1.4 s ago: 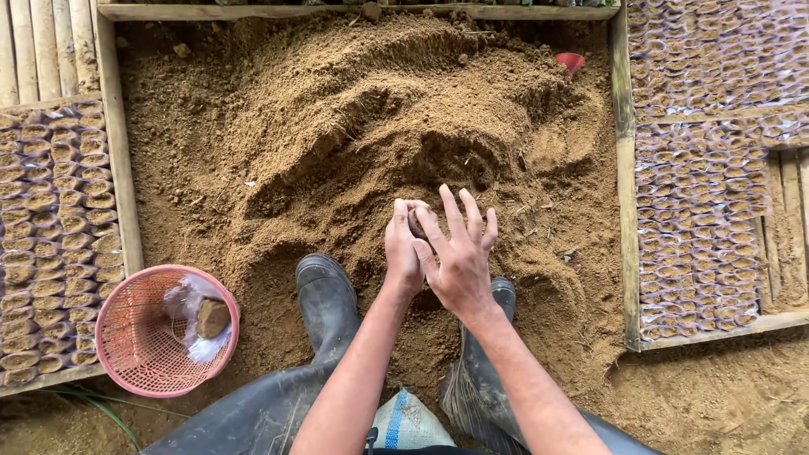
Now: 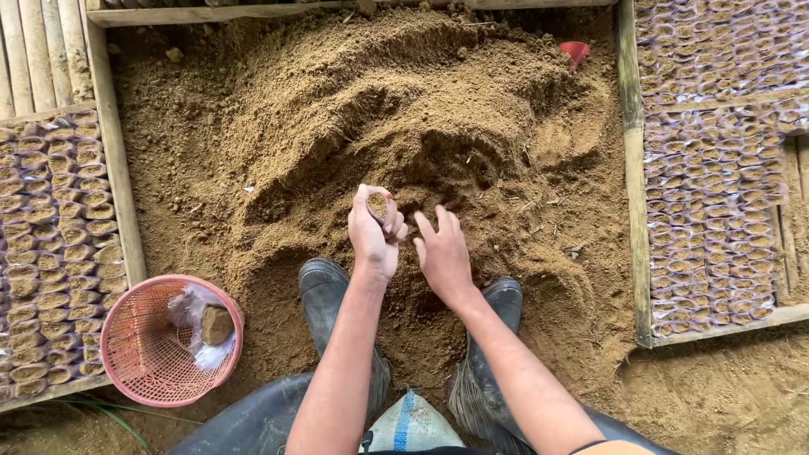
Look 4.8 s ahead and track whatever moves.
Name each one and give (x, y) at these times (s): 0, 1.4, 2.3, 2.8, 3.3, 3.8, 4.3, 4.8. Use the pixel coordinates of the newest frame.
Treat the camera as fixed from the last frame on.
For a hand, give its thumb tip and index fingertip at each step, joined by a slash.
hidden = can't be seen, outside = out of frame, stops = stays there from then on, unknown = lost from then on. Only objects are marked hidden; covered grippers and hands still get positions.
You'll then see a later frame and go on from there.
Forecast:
small soil-filled plastic seedling bag: (378, 207) (427, 223) (423, 221) (418, 221) (401, 212) (406, 220) (406, 226) (361, 218)
left hand: (363, 185)/(388, 192) (417, 205)/(440, 211) (393, 197)/(431, 206) (398, 201)/(428, 212) (379, 194)/(410, 200) (387, 201)/(415, 207) (390, 204)/(414, 212) (348, 203)/(368, 206)
right hand: (420, 240)/(420, 214) (446, 252)/(429, 218) (452, 245)/(427, 214) (437, 245)/(416, 218) (443, 242)/(414, 206) (430, 238)/(405, 210) (441, 244)/(413, 214) (437, 252)/(430, 236)

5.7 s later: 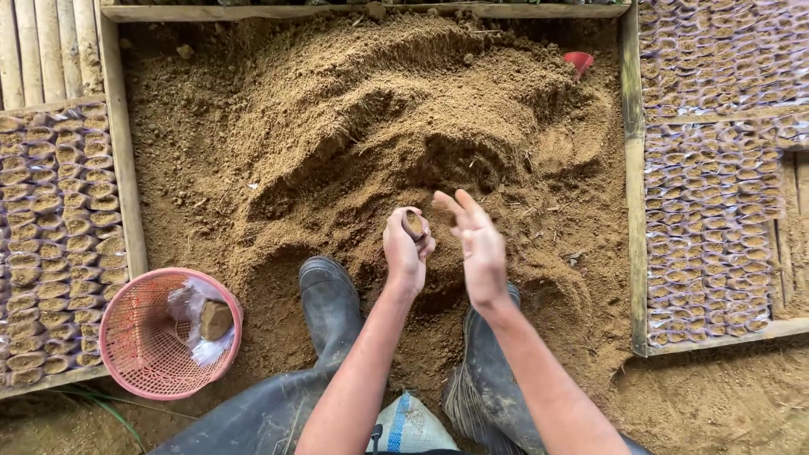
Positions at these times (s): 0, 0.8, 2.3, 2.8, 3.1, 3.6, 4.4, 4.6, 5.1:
left hand: (401, 210)/(420, 211) (403, 205)/(425, 206) (399, 203)/(430, 214) (381, 206)/(418, 214) (388, 205)/(423, 215) (390, 204)/(426, 213) (396, 196)/(427, 210) (381, 194)/(430, 207) (387, 195)/(428, 208)
right hand: (460, 240)/(456, 194) (433, 249)/(419, 229) (433, 214)/(433, 212) (417, 232)/(423, 210) (396, 258)/(411, 222) (400, 255)/(414, 219) (403, 244)/(411, 218) (406, 242)/(413, 211) (402, 244)/(411, 211)

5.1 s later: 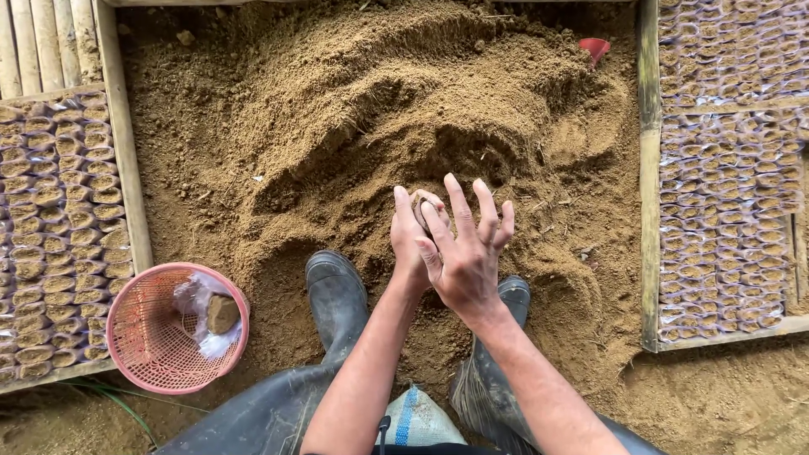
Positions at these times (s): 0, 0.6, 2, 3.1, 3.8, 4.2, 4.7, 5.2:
left hand: (398, 190)/(440, 203) (407, 190)/(441, 203) (406, 198)/(440, 225) (404, 197)/(443, 219) (401, 194)/(437, 211) stops
right hand: (415, 242)/(424, 207) (417, 239)/(429, 204) (418, 245)/(423, 216) (418, 251)/(429, 216) (418, 254)/(426, 212) (420, 251)/(427, 212) (415, 259)/(428, 219) (414, 252)/(427, 218)

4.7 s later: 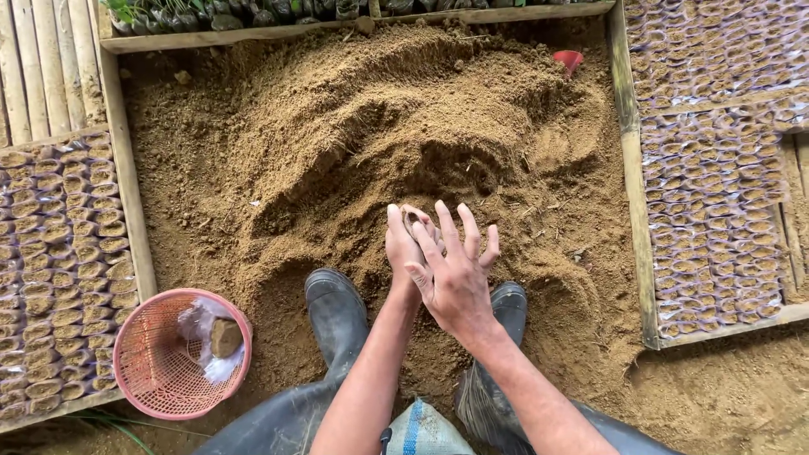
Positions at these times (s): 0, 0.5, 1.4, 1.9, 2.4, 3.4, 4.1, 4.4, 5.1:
small soil-filled plastic seedling bag: (413, 224) (413, 224) (429, 219) (517, 215) (697, 243) outside (780, 218) (774, 217) (788, 213)
left hand: (388, 211)/(426, 222) (388, 210)/(425, 219) (371, 224)/(412, 192) (449, 231)/(440, 239) (481, 270)/(461, 213) (371, 208)/(394, 218) (369, 211)/(388, 223) stops
right hand: (406, 269)/(417, 230) (404, 262)/(416, 229) (425, 243)/(427, 218) (511, 244)/(508, 218) (702, 266)/(681, 220) outside/(808, 226) (778, 228)/(777, 209) (768, 227)/(772, 211) (792, 219)/(789, 204)

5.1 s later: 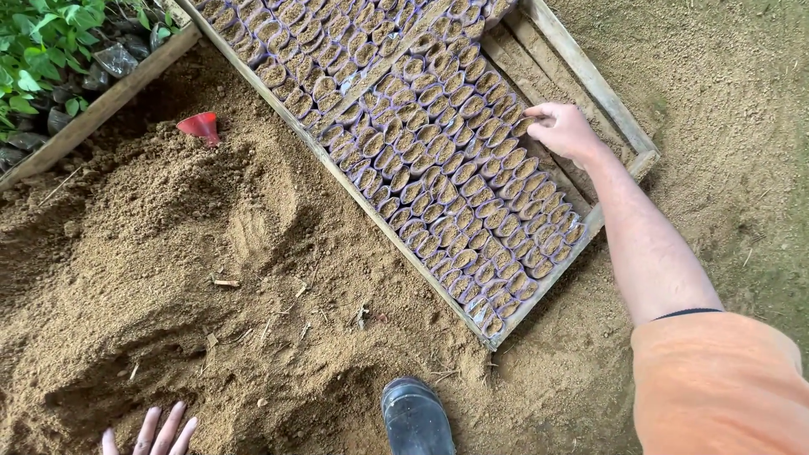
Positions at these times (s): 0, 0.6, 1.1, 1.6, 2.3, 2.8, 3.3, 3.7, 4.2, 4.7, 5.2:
left hand: (109, 433)/(156, 409) (110, 431)/(157, 406) (112, 432)/(159, 406) (185, 448)/(196, 414) (190, 445)/(199, 412) (191, 448)/(197, 414) (142, 419)/(184, 398) outside/(188, 442) outside outside outside
right hand: (528, 134)/(522, 114) (527, 123)/(523, 117) (527, 126)/(523, 117) (525, 124)/(525, 112) (532, 107)/(532, 107) (545, 96)/(531, 114) (468, 110)/(467, 138) (267, 367)/(265, 352) outside outside outside

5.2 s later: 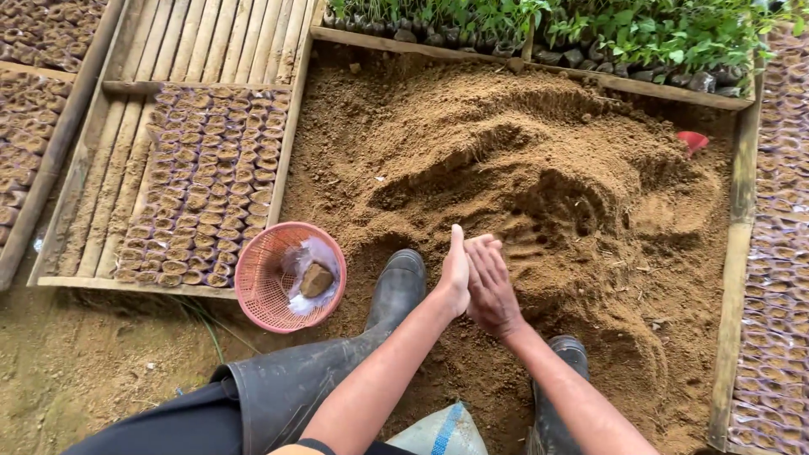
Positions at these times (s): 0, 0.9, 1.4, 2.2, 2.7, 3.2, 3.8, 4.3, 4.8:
small empty clear plastic bag: hidden hidden hidden (292, 252) (487, 246) (576, 242) (545, 237) (535, 242) (532, 238)
left hand: (456, 229)/(484, 241) (303, 287)/(301, 271) (302, 285)/(290, 277) (299, 254)/(304, 251) (487, 238)/(492, 236) (559, 243)/(558, 245) (536, 239)/(523, 219) (494, 206)/(507, 207) (526, 218)/(518, 208)
right hand: (486, 280)/(465, 246) (461, 240)/(469, 228) (490, 234)/(498, 224) (491, 230)/(490, 230) (491, 241)/(488, 230) (587, 247)/(584, 245) (550, 242)/(552, 235) (546, 236)/(540, 241) (536, 239)/(533, 239)

